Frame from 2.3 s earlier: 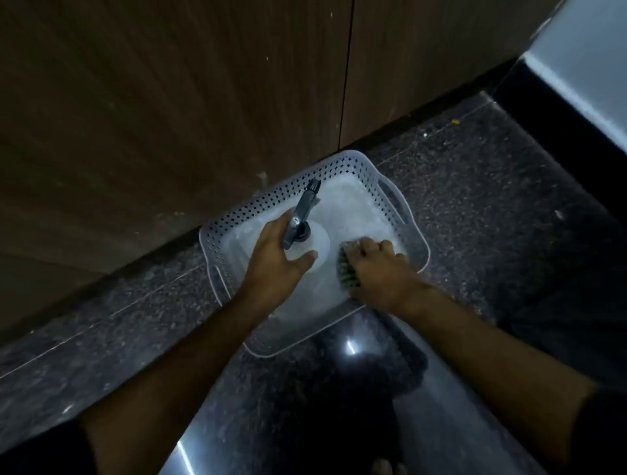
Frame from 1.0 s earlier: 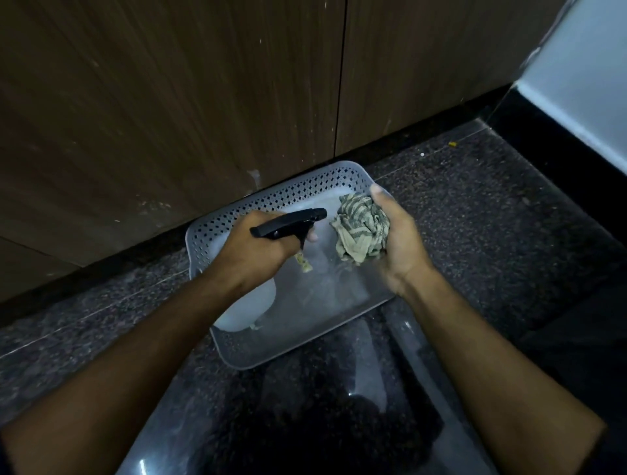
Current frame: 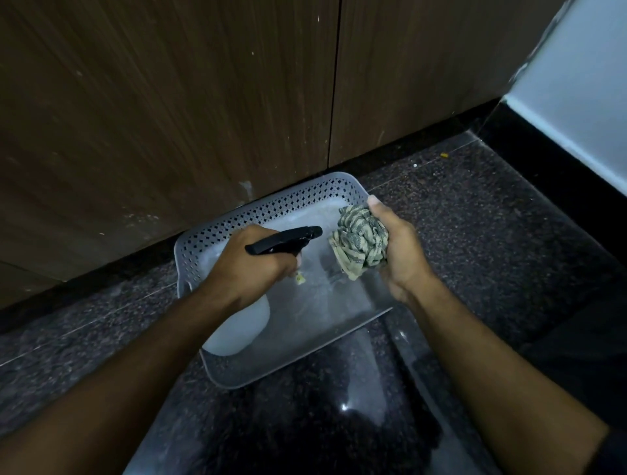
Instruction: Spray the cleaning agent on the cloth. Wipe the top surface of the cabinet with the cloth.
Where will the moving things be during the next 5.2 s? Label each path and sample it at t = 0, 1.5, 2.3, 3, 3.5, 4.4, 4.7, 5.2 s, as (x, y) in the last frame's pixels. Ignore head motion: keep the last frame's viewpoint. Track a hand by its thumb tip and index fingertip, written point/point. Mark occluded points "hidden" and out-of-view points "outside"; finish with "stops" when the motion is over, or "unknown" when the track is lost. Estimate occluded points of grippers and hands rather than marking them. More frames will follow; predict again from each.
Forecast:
white spray bottle with black trigger: (254, 289) (249, 292) (268, 269) (292, 274) stops
green checked cloth: (360, 241) (355, 229) (359, 237) (435, 195) hidden hidden hidden hidden
left hand: (292, 266)/(296, 273) (292, 265)/(288, 277) (291, 236)/(297, 217) (371, 286)/(352, 227) unknown
right hand: (366, 200)/(347, 214) (366, 188)/(351, 201) (374, 194)/(355, 207) (445, 119)/(432, 115) unknown

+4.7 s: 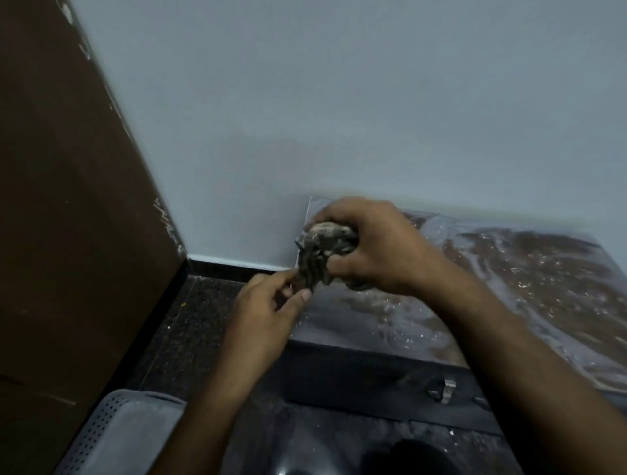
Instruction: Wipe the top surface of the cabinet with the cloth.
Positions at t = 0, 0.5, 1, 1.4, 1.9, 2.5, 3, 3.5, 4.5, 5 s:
green checked cloth: (324, 255) (299, 284) (291, 311) (290, 308) (293, 328) (316, 271) (300, 268) (291, 299) (299, 322) (386, 328)
left hand: (307, 290)/(305, 267) (289, 293)/(297, 297) (271, 302)/(273, 290) (266, 300)/(272, 286) (259, 297)/(260, 284) (285, 278)/(290, 271) (279, 275)/(290, 268) (258, 283)/(268, 272) (277, 289)/(288, 280) (340, 300)/(340, 287)
right hand: (323, 264)/(310, 232) (298, 293)/(295, 257) (289, 332)/(288, 305) (280, 325)/(274, 310) (296, 324)/(284, 307) (316, 274)/(312, 264) (302, 272)/(296, 264) (292, 299)/(279, 289) (302, 327)/(286, 297) (396, 336)/(381, 310)

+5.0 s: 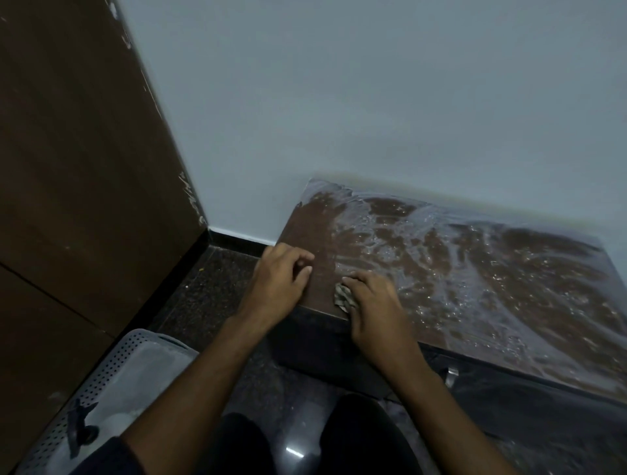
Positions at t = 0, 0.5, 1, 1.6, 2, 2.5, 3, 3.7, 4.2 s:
green checked cloth: (347, 297) (370, 295) (305, 238) (257, 263) (260, 261) (294, 291) (287, 245) (269, 290) (336, 261)
left hand: (309, 267)/(311, 256) (271, 260)/(274, 247) (264, 254)/(263, 242) (244, 257)/(255, 250) (247, 260)/(253, 247) (267, 255)/(272, 247) (269, 257)/(272, 248) (246, 261)/(260, 244) (298, 258)/(312, 254)
right hand: (354, 305)/(345, 280) (375, 305)/(367, 280) (306, 235)/(304, 222) (260, 265)/(253, 250) (263, 264)/(254, 250) (303, 296)/(288, 272) (287, 248)/(283, 232) (278, 298)/(265, 270) (341, 262)/(337, 239)

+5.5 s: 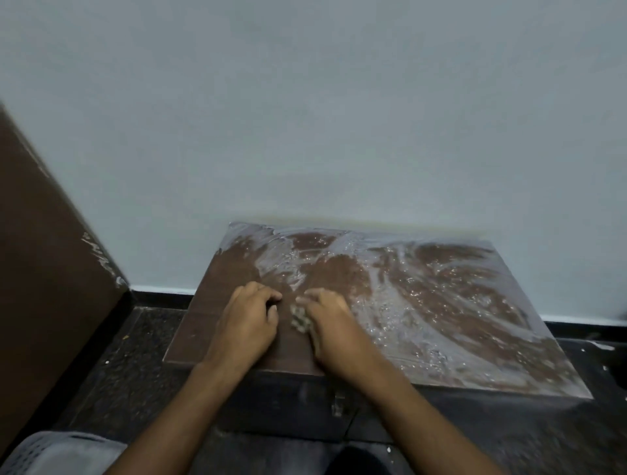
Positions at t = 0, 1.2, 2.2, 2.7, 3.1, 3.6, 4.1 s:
green checked cloth: (303, 316) (292, 296) (301, 243) (259, 259) (238, 291) (223, 278) (259, 265)
left hand: (275, 305)/(282, 294) (277, 282)/(279, 266) (239, 280)/(244, 270) (227, 274)/(237, 257) (216, 274)/(230, 263) (204, 278)/(214, 263) (237, 277)/(243, 267)
right hand: (311, 319)/(298, 293) (298, 299)/(285, 280) (305, 245)/(300, 236) (260, 262)/(252, 253) (238, 298)/(226, 288) (223, 280)/(212, 270) (262, 266)/(253, 250)

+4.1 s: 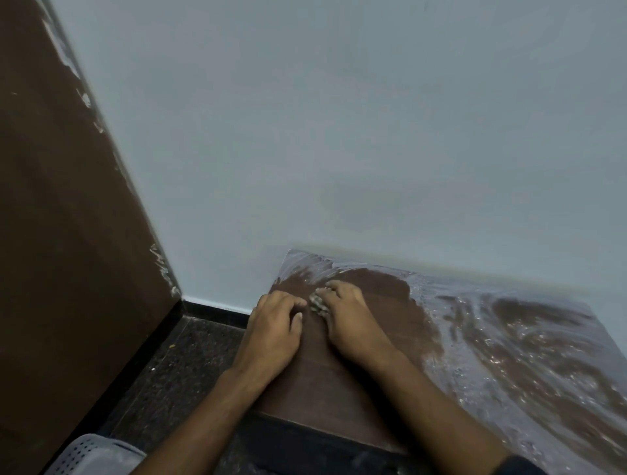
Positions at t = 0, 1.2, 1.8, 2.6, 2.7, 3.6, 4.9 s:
green checked cloth: (320, 304) (393, 266) (375, 265) (318, 273) (302, 289) (280, 254) (304, 266)
left hand: (299, 315)/(305, 305) (370, 293)/(371, 279) (342, 292)/(343, 277) (284, 281)/(282, 266) (281, 284)/(276, 265) (261, 281)/(261, 261) (265, 281)/(275, 267)
right hand: (324, 305)/(315, 286) (399, 280)/(399, 268) (380, 271)/(384, 268) (322, 277)/(315, 266) (312, 293)/(300, 276) (287, 254)/(280, 248) (305, 274)/(296, 266)

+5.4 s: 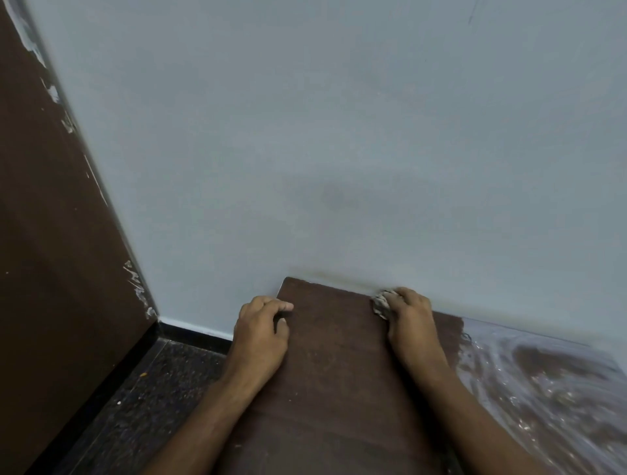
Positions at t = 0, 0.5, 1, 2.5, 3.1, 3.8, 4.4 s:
green checked cloth: (384, 305) (405, 307) (427, 314) (276, 365) (275, 297) (301, 384) (353, 446)
left hand: (280, 318)/(292, 305) (342, 315)/(349, 301) (366, 319)/(370, 300) (245, 343)/(254, 324) (238, 338)/(249, 324) (285, 367)/(295, 354) (329, 403)/(341, 390)
right hand: (390, 316)/(381, 300) (413, 316)/(403, 302) (432, 318)/(424, 312) (281, 372)/(265, 350) (284, 309)/(275, 290) (302, 395)/(289, 372) (367, 466)/(347, 427)

